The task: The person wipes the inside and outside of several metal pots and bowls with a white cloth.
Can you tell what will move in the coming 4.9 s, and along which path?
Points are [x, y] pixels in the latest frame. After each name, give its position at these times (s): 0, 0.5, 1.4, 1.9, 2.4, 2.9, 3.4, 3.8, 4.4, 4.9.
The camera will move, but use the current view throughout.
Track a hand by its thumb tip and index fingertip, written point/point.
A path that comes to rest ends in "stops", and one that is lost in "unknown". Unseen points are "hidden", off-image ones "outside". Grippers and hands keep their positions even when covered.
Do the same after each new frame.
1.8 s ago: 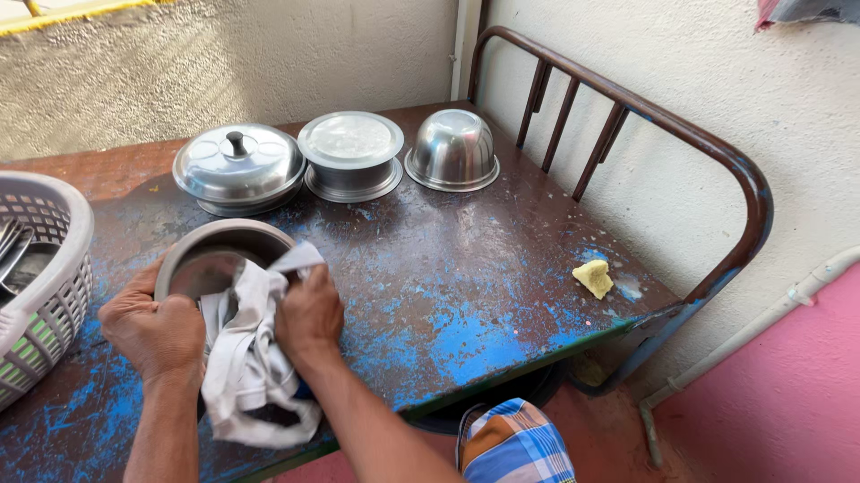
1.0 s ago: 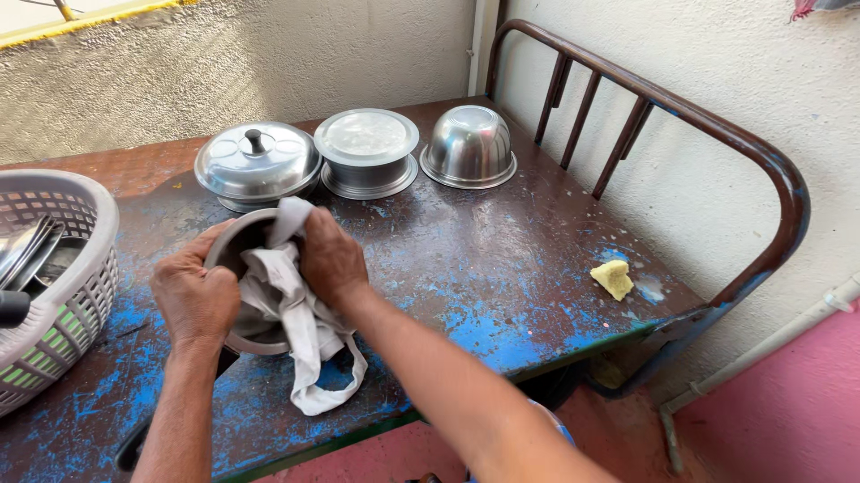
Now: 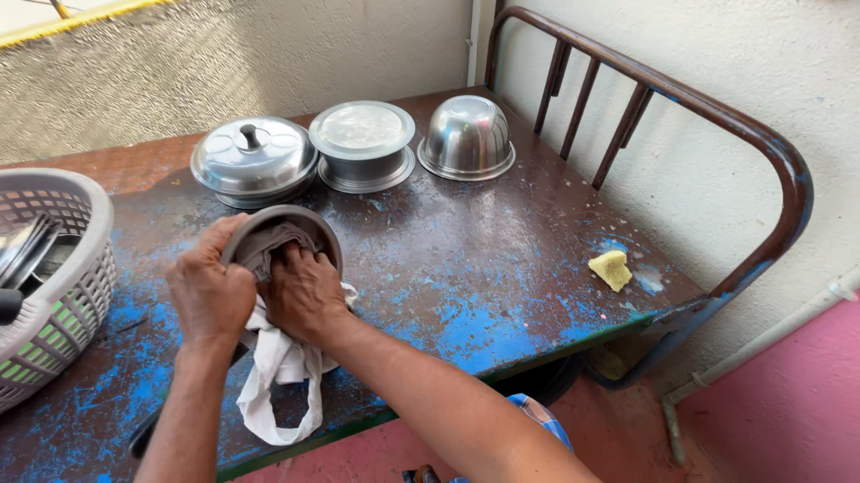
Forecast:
steel saucepan with black handle: [278, 262] [268, 258] [290, 284] [295, 281] [297, 283] [300, 280] [291, 284] stops
white cloth: [282, 349] [274, 353] [298, 369] [290, 378] [292, 360] [305, 379] [323, 373] [335, 339] [341, 359] [342, 363]
left hand: [227, 264]/[242, 217] [219, 249]/[236, 209] [262, 223]/[258, 216] [275, 227]/[268, 222] [274, 222]/[267, 221] [280, 221]/[274, 220] [262, 223]/[260, 228] [256, 225]/[255, 229] [244, 223]/[241, 228] [242, 227]/[239, 231]
right hand: [260, 294]/[275, 267] [246, 292]/[234, 261] [263, 326]/[244, 315] [273, 310]/[281, 291] [242, 305]/[243, 283] [291, 308]/[301, 305] [268, 319]/[257, 325] [285, 329]/[267, 331] [275, 312]/[247, 293] [277, 321]/[254, 294]

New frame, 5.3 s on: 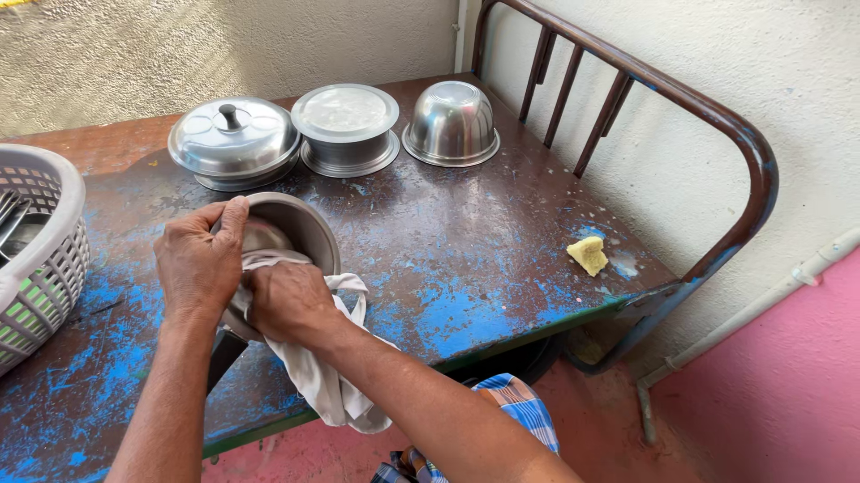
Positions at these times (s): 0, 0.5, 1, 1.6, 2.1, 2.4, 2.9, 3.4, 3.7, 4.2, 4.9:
steel saucepan with black handle: [273, 264] [263, 267] [263, 269] [269, 269] [262, 273] [270, 265] [255, 262] [273, 273] [284, 271] [297, 269] [288, 268]
white cloth: [320, 352] [303, 358] [307, 346] [317, 336] [267, 341] [314, 351] [345, 272] [307, 239] [333, 254] [352, 277] [344, 300]
left hand: [237, 200]/[231, 204] [209, 211]/[209, 217] [210, 212]/[207, 217] [220, 211]/[216, 215] [217, 216]/[218, 214] [220, 208]/[221, 214] [223, 200]/[217, 206] [221, 236]/[235, 208] [236, 231]/[253, 197] [268, 231]/[281, 206] [260, 233]/[260, 208]
right hand: [255, 299]/[250, 293] [243, 295]/[249, 299] [240, 292]/[251, 269] [253, 287]/[253, 272] [228, 269]/[218, 267] [253, 304]/[238, 295] [298, 275]/[294, 250] [268, 221]/[252, 185] [304, 269]/[318, 222] [274, 315]/[288, 312] [281, 278]/[276, 281]

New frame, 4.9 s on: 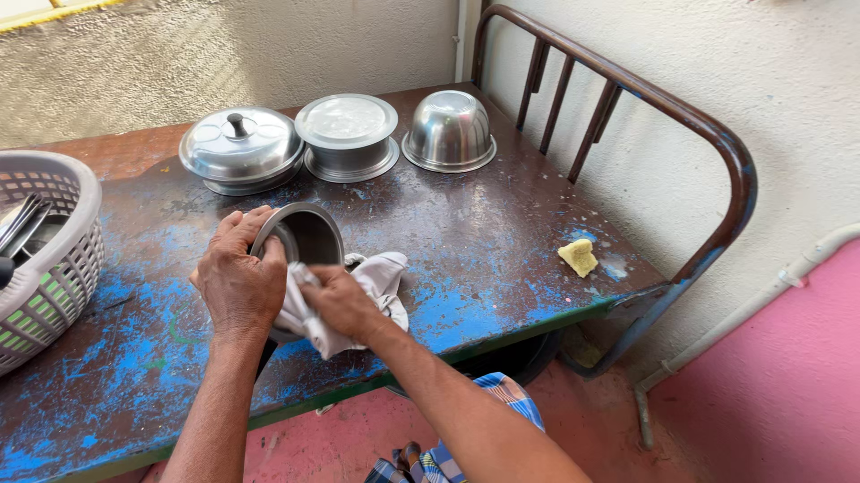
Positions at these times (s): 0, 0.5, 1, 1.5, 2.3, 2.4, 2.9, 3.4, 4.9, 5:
steel saucepan with black handle: [293, 266] [261, 272] [247, 272] [236, 272] [257, 251] [256, 253] [258, 299] [262, 265] [256, 268] [263, 282]
white cloth: [347, 298] [365, 252] [309, 312] [324, 291] [324, 274] [325, 262] [251, 272] [255, 264] [267, 280] [248, 260]
left hand: [268, 232]/[268, 209] [219, 260]/[207, 234] [196, 271]/[197, 260] [205, 276]/[146, 255] [236, 283]/[243, 269] [235, 286]/[243, 273] [191, 287]/[242, 279] [204, 282]/[251, 302] stops
right hand: [287, 276]/[283, 279] [379, 191]/[352, 191] [221, 360]/[250, 327] [340, 229]/[332, 233] [347, 217]/[337, 215] [340, 207]/[332, 210] [212, 284]/[215, 247] [202, 187]/[222, 193] [231, 212]/[234, 194] [221, 264]/[217, 229]

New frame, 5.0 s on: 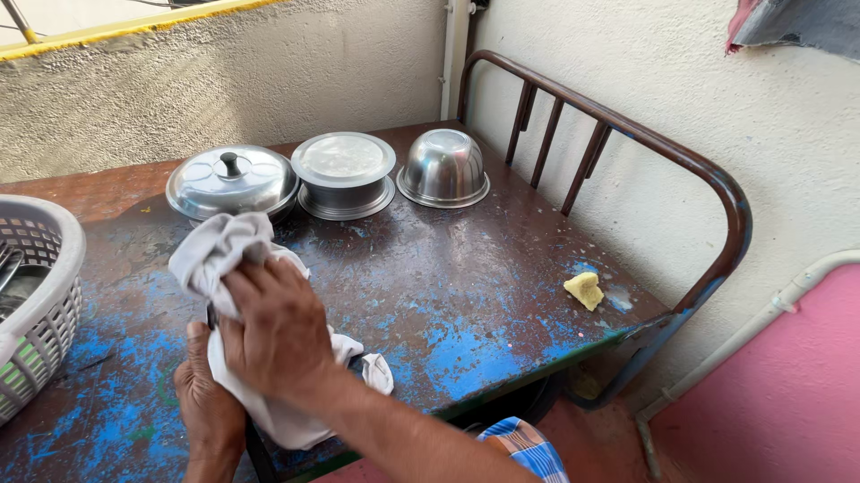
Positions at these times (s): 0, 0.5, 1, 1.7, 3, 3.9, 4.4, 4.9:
steel saucepan with black handle: [262, 329] [255, 325] [254, 332] [252, 343] [248, 336] [253, 311] [241, 330] [252, 328]
white cloth: [255, 309] [254, 325] [256, 306] [264, 316] [246, 314] [287, 365] [252, 323] [262, 321]
left hand: [193, 333]/[242, 350] [189, 341]/[241, 342] [212, 342]/[239, 330] [191, 353]/[228, 337] [193, 329]/[246, 340] [196, 333]/[243, 357] [199, 339]/[248, 332] [196, 344]/[256, 361]
right hand: [228, 315]/[222, 277] [214, 264]/[219, 256] [181, 320]/[201, 279] [206, 346]/[218, 310] [211, 340]/[219, 294] [302, 296]/[303, 286] [146, 265]/[208, 256] [172, 227]/[213, 254]

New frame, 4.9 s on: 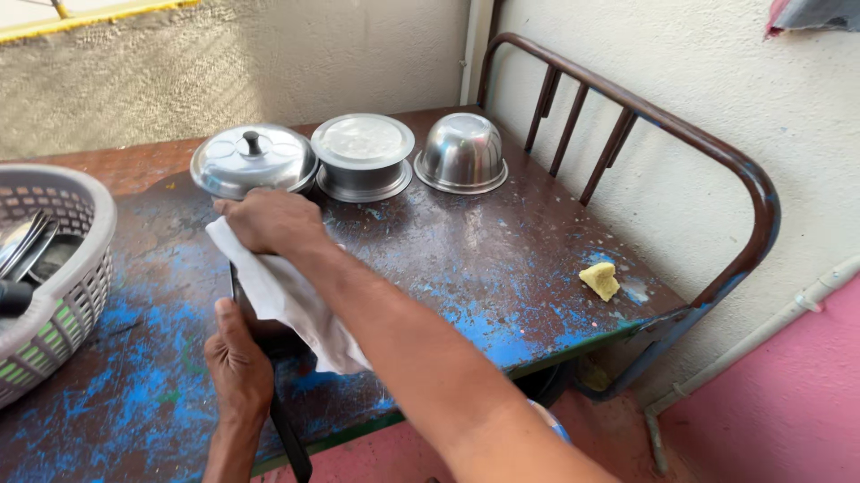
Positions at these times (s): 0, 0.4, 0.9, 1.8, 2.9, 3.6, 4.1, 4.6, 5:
steel saucepan with black handle: [278, 295] [283, 297] [283, 293] [280, 283] [271, 279] [277, 280] [269, 279] [265, 268] [268, 276]
white cloth: [289, 288] [279, 263] [279, 259] [287, 283] [277, 265] [291, 280] [280, 273] [293, 283] [287, 280]
left hand: [226, 306]/[281, 328] [236, 308]/[278, 315] [231, 302]/[277, 311] [223, 273]/[276, 277] [286, 307]/[224, 250] [280, 303]/[222, 236] [258, 322]/[228, 232] [250, 327]/[236, 240] [308, 328]/[229, 233]
right hand: [209, 192]/[245, 221] [237, 286]/[252, 243] [247, 285]/[251, 246] [261, 327]/[258, 293] [270, 280]/[265, 258] [291, 299]/[281, 277] [275, 282]/[276, 267] [270, 221]/[272, 220] [271, 294]/[273, 270]

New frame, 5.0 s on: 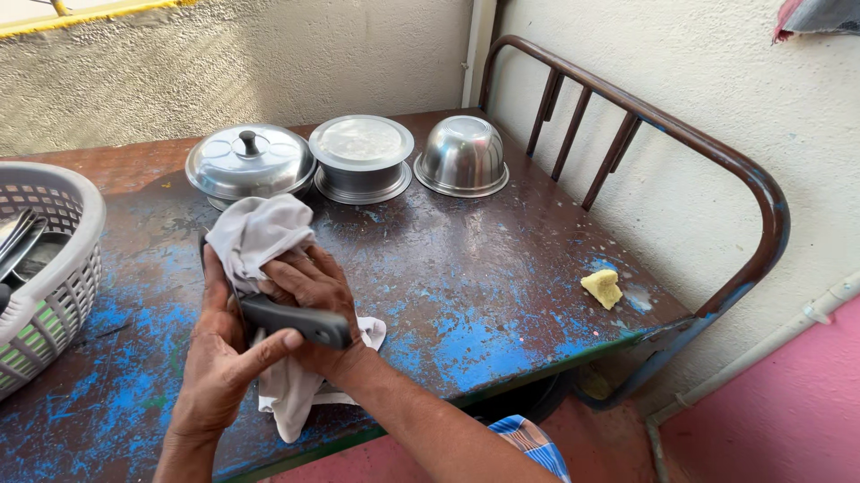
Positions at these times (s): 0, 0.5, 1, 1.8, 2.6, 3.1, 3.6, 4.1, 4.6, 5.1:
steel saucepan with black handle: [255, 284] [257, 290] [255, 297] [247, 297] [246, 307] [248, 306] [250, 301] [247, 294] [255, 310] [253, 312]
white cloth: [275, 288] [277, 307] [276, 313] [277, 333] [271, 330] [276, 339] [293, 337] [277, 326] [259, 324] [264, 334]
left hand: [296, 339]/[214, 239] [279, 310]/[213, 246] [262, 289]/[198, 247] [251, 279]/[191, 250] [232, 265]/[247, 247] [232, 268]/[245, 257] [231, 295]/[214, 254] [212, 273]/[246, 283] [190, 271]/[236, 267] [197, 277]/[230, 264]
right hand: [258, 304]/[260, 279] [259, 293]/[259, 287] [255, 309]/[250, 292] [271, 335]/[261, 320] [256, 295]/[256, 281] [246, 366]/[260, 308] [266, 363]/[257, 295] [246, 253]/[241, 232] [237, 300]/[236, 269] [244, 342]/[235, 312]

